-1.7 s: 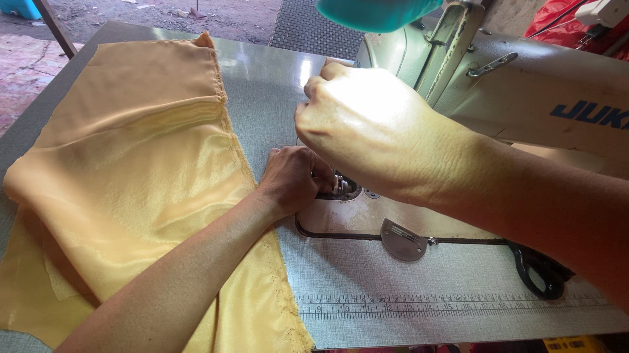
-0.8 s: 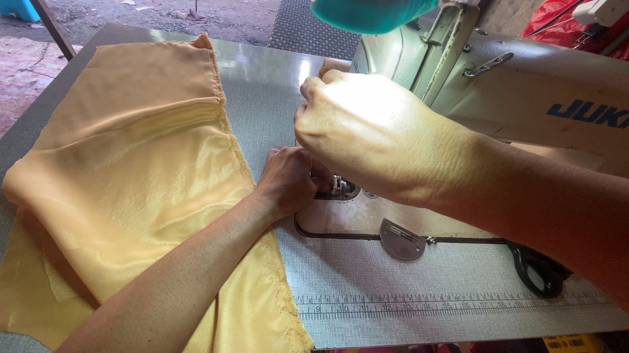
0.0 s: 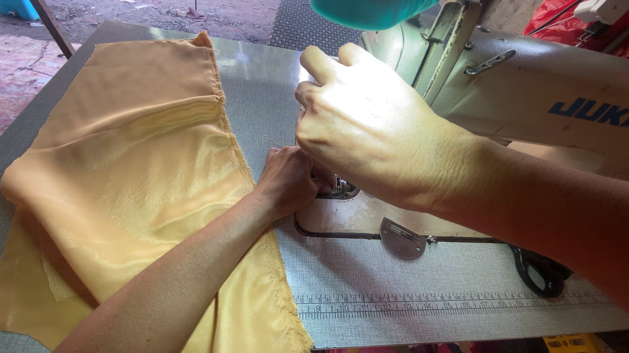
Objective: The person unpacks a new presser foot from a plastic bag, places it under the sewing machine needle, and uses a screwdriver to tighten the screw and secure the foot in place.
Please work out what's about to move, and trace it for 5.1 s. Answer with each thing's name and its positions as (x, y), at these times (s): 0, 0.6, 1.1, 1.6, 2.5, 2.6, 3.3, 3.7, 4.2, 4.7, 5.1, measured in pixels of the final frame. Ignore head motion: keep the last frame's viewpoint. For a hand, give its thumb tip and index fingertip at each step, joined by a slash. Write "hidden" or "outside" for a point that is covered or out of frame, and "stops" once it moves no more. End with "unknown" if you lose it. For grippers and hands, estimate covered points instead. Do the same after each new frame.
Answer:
right hand: (331, 150)/(339, 131) (336, 158)/(333, 140) (331, 160)/(330, 144) (335, 148)/(332, 132) (342, 148)/(337, 133) (345, 162)/(342, 151) (378, 184)/(370, 165) (384, 183)/(371, 162) (384, 183)/(371, 163) (388, 180)/(371, 163) (387, 176)/(370, 160)

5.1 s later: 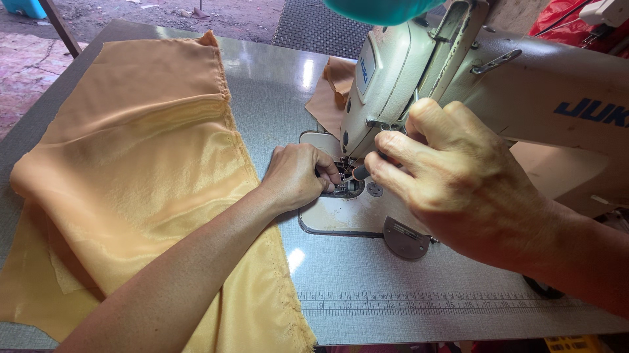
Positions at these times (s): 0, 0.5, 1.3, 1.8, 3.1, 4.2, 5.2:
black and orange screwdriver: (362, 172) (357, 169) (416, 188) (412, 182) (407, 180) (364, 172) (354, 168)
right hand: (392, 173)/(375, 156) (379, 173)/(373, 159) (441, 202)/(428, 177) (438, 199)/(431, 173) (430, 191)/(427, 168) (385, 191)/(376, 169) (386, 172)/(360, 157)

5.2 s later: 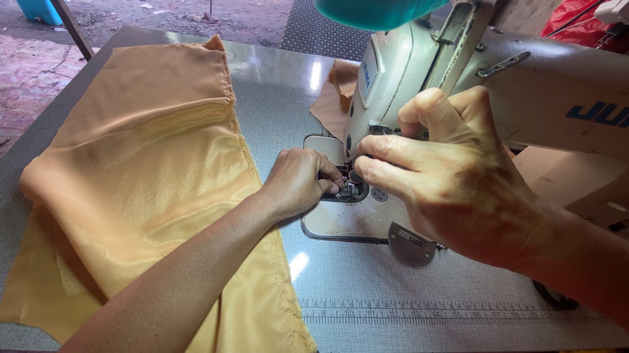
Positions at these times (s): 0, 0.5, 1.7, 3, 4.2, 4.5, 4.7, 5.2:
right hand: (389, 179)/(362, 164) (383, 176)/(361, 162) (340, 146)/(348, 130) (340, 137)/(348, 129) (347, 143)/(341, 127) (340, 143)/(345, 129) (344, 141)/(347, 127) (345, 144)/(342, 122)

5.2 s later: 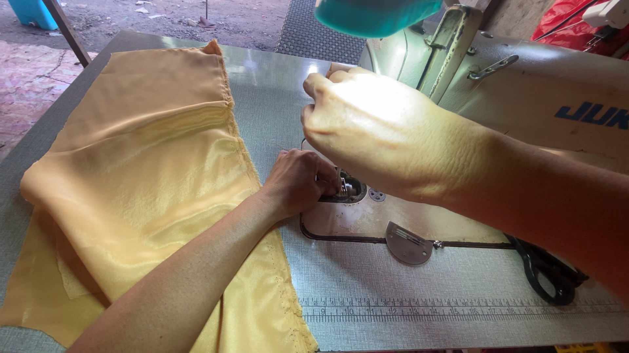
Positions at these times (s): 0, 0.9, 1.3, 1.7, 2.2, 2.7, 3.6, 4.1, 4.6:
left hand: (326, 184)/(336, 187) (331, 187)/(336, 190) (330, 187)/(338, 187) (331, 188)/(337, 189) (337, 194)/(336, 188) (334, 191)/(338, 189) (326, 187)/(338, 190) stops

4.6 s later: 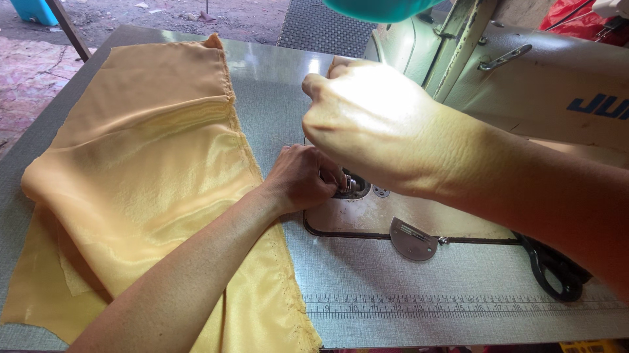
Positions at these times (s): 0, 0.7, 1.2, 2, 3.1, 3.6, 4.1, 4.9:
left hand: (327, 183)/(341, 187) (327, 182)/(332, 185) (327, 183)/(339, 187) (326, 183)/(338, 187) (333, 184)/(339, 188) (338, 188)/(335, 188) (342, 183)/(334, 184) (342, 181)/(332, 186)
right hand: (344, 143)/(341, 126) (344, 151)/(341, 136) (344, 143)/(346, 126) (351, 151)/(349, 139) (342, 131)/(348, 117) (325, 145)/(331, 125) (332, 128)/(326, 106) (333, 133)/(330, 112)

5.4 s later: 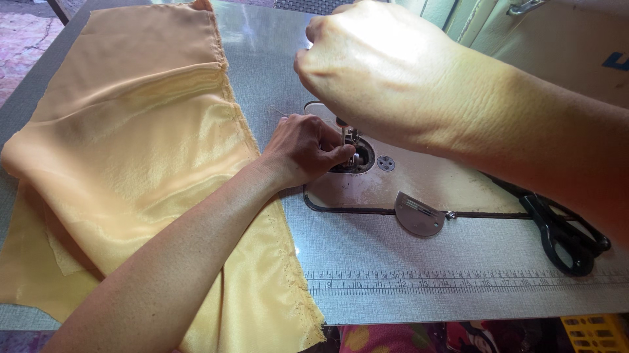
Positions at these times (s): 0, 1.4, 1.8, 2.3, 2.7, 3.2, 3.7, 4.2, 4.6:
black and orange screwdriver: (342, 122) hidden hidden (350, 131) (483, 178) (452, 170) (431, 174) (424, 160) (427, 159)
left hand: (352, 151)/(338, 158) (347, 155)/(330, 161) (346, 157)/(326, 156) (329, 151)/(335, 139) (326, 152)/(360, 156) (325, 149)/(359, 155) (335, 152)/(336, 149) stops
right hand: (342, 92)/(338, 72) (344, 112)/(353, 93) (344, 124)/(349, 101) (392, 146)/(394, 126) (526, 168)/(510, 165) (489, 175)/(481, 162) (454, 188)/(437, 167) (431, 169)/(423, 151) (433, 167)/(422, 148)

